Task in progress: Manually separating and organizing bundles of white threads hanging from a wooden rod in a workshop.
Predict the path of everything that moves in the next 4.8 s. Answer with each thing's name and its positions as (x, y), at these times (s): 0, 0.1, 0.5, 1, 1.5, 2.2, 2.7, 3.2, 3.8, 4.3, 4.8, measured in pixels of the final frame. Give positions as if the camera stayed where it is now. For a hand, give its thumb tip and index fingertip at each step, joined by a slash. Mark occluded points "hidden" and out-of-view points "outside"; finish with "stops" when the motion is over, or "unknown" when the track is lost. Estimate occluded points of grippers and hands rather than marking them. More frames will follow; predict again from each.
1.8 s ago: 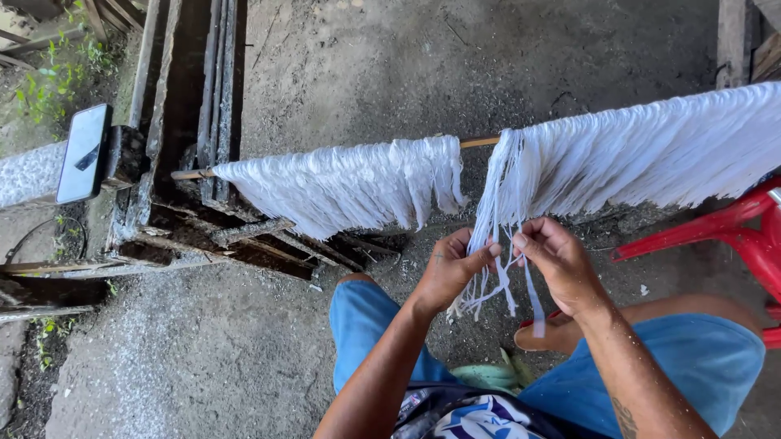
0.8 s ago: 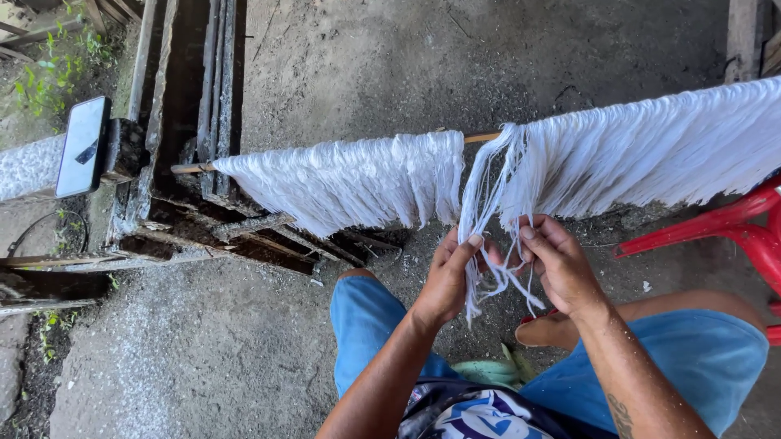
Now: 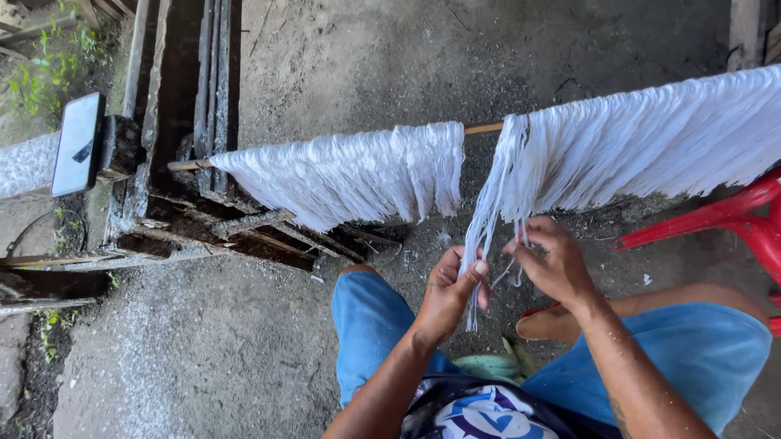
left hand: (487, 263)/(486, 261) (487, 261)/(486, 261) (487, 246)/(482, 248) (483, 252)/(476, 252) (488, 242)/(488, 253) (493, 245)/(487, 254) (488, 250)/(479, 256) (485, 256)/(483, 266) (471, 240)/(472, 246) (492, 254)/(490, 257) (456, 226)/(462, 228)
right hand: (512, 242)/(509, 243) (502, 238)/(493, 236) (506, 235)/(501, 231) (506, 239)/(505, 240) (539, 220)/(542, 221) (488, 236)/(486, 234) (498, 233)/(489, 230) (526, 224)/(528, 219) (494, 235)/(493, 235) (483, 232)/(482, 231) (525, 226)/(521, 222)

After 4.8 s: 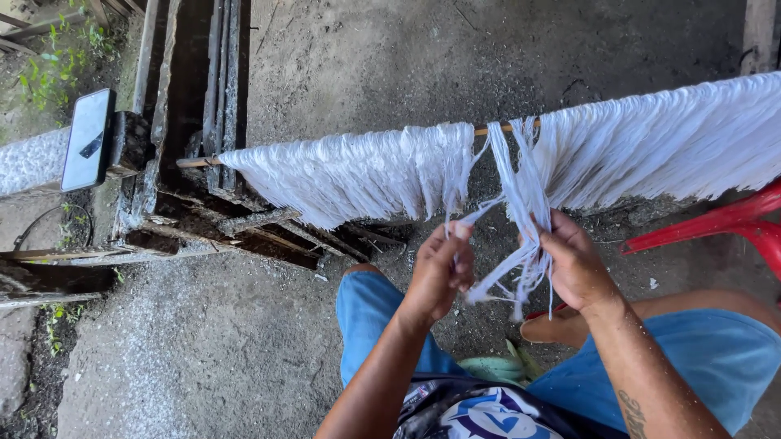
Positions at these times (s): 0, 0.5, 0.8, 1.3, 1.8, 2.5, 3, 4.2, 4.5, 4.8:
white thread bundle: (519, 205) (493, 209) (487, 206) (494, 209) (491, 209) (500, 211) (482, 204) (477, 207) (470, 208) (478, 206)
left hand: (466, 230)/(472, 231) (453, 220)/(459, 224) (477, 230)/(475, 226) (496, 256)/(493, 257) (488, 253)/(483, 250) (500, 265)/(509, 277) (492, 241)/(485, 244) (469, 251)/(473, 252) (461, 256)/(467, 266) (484, 263)/(474, 270)
right hand: (535, 230)/(531, 226) (554, 212)/(551, 207) (517, 228)/(515, 230) (502, 251)/(497, 247) (504, 249)/(498, 249) (504, 240)/(507, 240) (492, 275)/(494, 272) (490, 225)/(477, 223) (523, 209)/(528, 215) (489, 229)/(482, 229)

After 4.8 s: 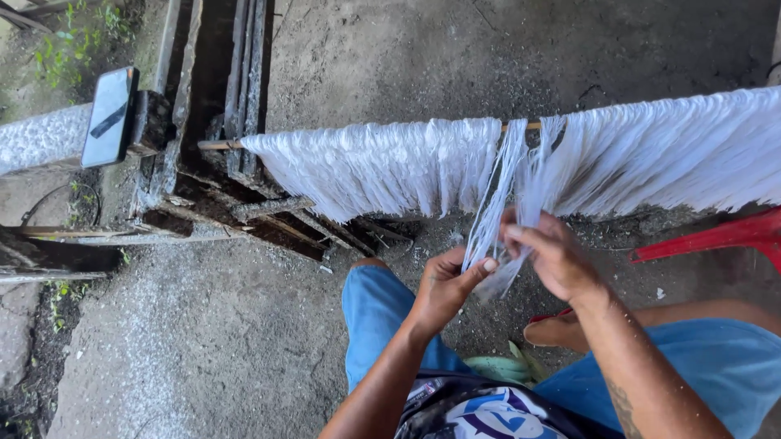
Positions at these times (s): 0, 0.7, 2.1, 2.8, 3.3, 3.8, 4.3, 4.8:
white thread bundle: (498, 205) (501, 204) (507, 206) (516, 205) (519, 206) (541, 207) (536, 201) (524, 210)
left hand: (501, 263)/(490, 269) (482, 255)/(480, 251) (484, 240)/(489, 248) (478, 242)/(485, 238) (489, 261)/(488, 248) (474, 263)/(485, 271) (474, 268)/(486, 264) (477, 260)/(491, 275)
right hand: (508, 229)/(499, 229) (536, 227)/(522, 214) (543, 242)/(540, 234) (510, 235)/(509, 233) (511, 236)/(503, 236) (539, 222)/(539, 219) (525, 236)/(527, 238) (491, 245)/(493, 250)

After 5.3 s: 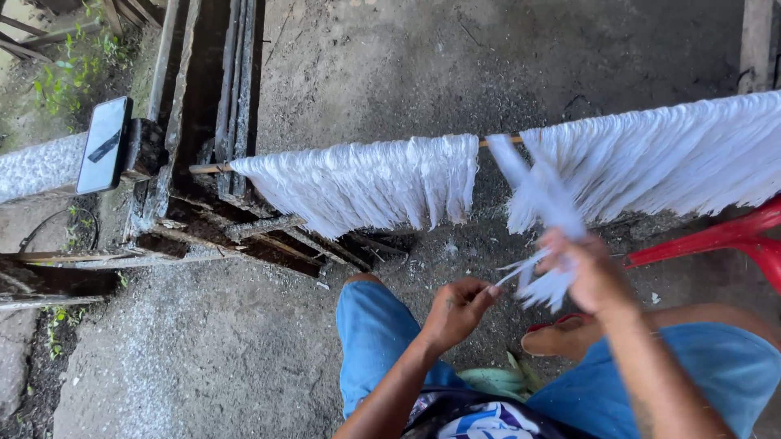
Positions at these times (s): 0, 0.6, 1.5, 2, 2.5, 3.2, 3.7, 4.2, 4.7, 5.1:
white thread bundle: (547, 207) (525, 187) (481, 196) (479, 196) (473, 199) (484, 210) (484, 232) (468, 218) (465, 184) (465, 184)
white thread bundle: hidden hidden hidden hidden hidden (519, 187) (549, 213) (535, 217) (521, 214) (520, 212)
left hand: (495, 286)/(496, 296) (462, 156)/(455, 118) (454, 165)/(460, 138) (454, 167)/(457, 146) (471, 156)/(452, 145) (472, 165)/(465, 128) (482, 206)/(479, 192) (478, 233)/(488, 228) (526, 225)/(531, 225) (523, 248)/(516, 241)
right hand: (551, 236)/(545, 244) (490, 227)/(488, 215) (521, 143)/(515, 144) (521, 144)/(524, 145) (504, 152)/(507, 153) (494, 218)/(484, 218) (554, 249)/(540, 269) (525, 278)/(514, 295) (508, 290)/(501, 277) (525, 228)/(525, 230)

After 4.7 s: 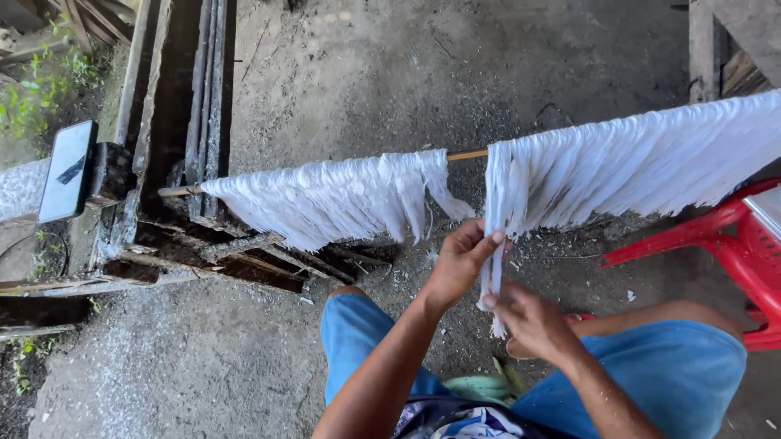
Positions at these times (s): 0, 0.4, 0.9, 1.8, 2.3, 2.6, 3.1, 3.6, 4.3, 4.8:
white thread bundle: (495, 226) (495, 223) (476, 225) (467, 234) (474, 224) (474, 224) (474, 226) (464, 231) (475, 223) (480, 224)
left hand: (499, 236)/(504, 236) (499, 259)/(492, 252) (474, 259)/(480, 259) (468, 288)/(479, 307) (498, 274)/(491, 271) (500, 283)/(490, 277) (506, 283)/(497, 280) (478, 288)/(474, 288) (497, 283)/(491, 274) (474, 267)/(470, 266)
right hand: (487, 300)/(480, 287) (500, 239)/(500, 240) (512, 244)/(513, 244) (515, 242)/(508, 249) (485, 299)/(480, 288) (490, 271)/(485, 264) (496, 271)/(496, 272) (518, 262)/(501, 259) (473, 252)/(475, 252) (476, 252)/(478, 254)

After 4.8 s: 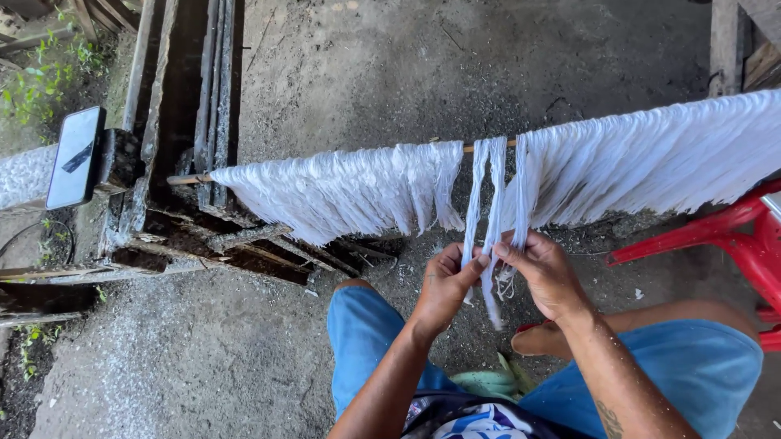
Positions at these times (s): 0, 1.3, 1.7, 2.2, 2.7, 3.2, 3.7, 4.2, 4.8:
white thread bundle: (494, 217) (481, 219) (480, 218) (482, 220) (478, 222) (481, 219) (485, 216) (492, 215) (491, 213)
left hand: (487, 260)/(483, 259) (473, 257)/(487, 267) (468, 276)/(467, 273) (479, 286)/(472, 290) (478, 295)/(470, 294) (484, 303)/(475, 302) (470, 295)/(464, 295) (494, 252)/(492, 253) (441, 242)/(448, 249)
right hand: (490, 245)/(492, 247) (520, 226)/(511, 222) (486, 255)/(480, 265) (507, 270)/(499, 271) (514, 266)/(510, 268) (486, 245)/(481, 243) (496, 255)/(495, 258) (484, 255)/(482, 256) (525, 248)/(523, 253)

